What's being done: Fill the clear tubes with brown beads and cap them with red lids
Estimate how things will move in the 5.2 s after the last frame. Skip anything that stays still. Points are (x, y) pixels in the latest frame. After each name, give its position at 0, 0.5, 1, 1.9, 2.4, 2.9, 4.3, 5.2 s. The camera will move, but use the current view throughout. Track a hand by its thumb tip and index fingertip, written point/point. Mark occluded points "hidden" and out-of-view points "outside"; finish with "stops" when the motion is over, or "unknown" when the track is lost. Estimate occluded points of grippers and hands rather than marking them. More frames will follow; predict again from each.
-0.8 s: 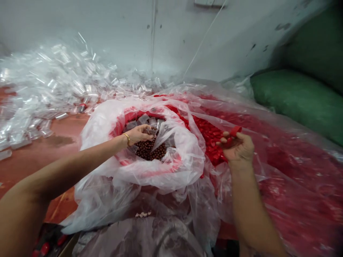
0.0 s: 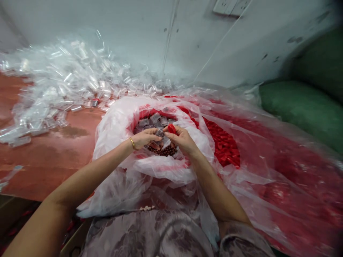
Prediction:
clear plastic tube: (160, 133) (158, 132) (156, 133) (142, 141) (132, 147) (63, 167) hidden (90, 144)
red lid: (171, 129) (169, 128) (161, 130) (146, 137) (135, 142) (65, 161) hidden (95, 147)
right hand: (164, 133)/(164, 131) (171, 123)/(165, 129) (163, 134)/(158, 126) (159, 123)/(152, 118) (213, 128)/(206, 126) (220, 152)/(223, 153) (178, 135)/(176, 137) unknown

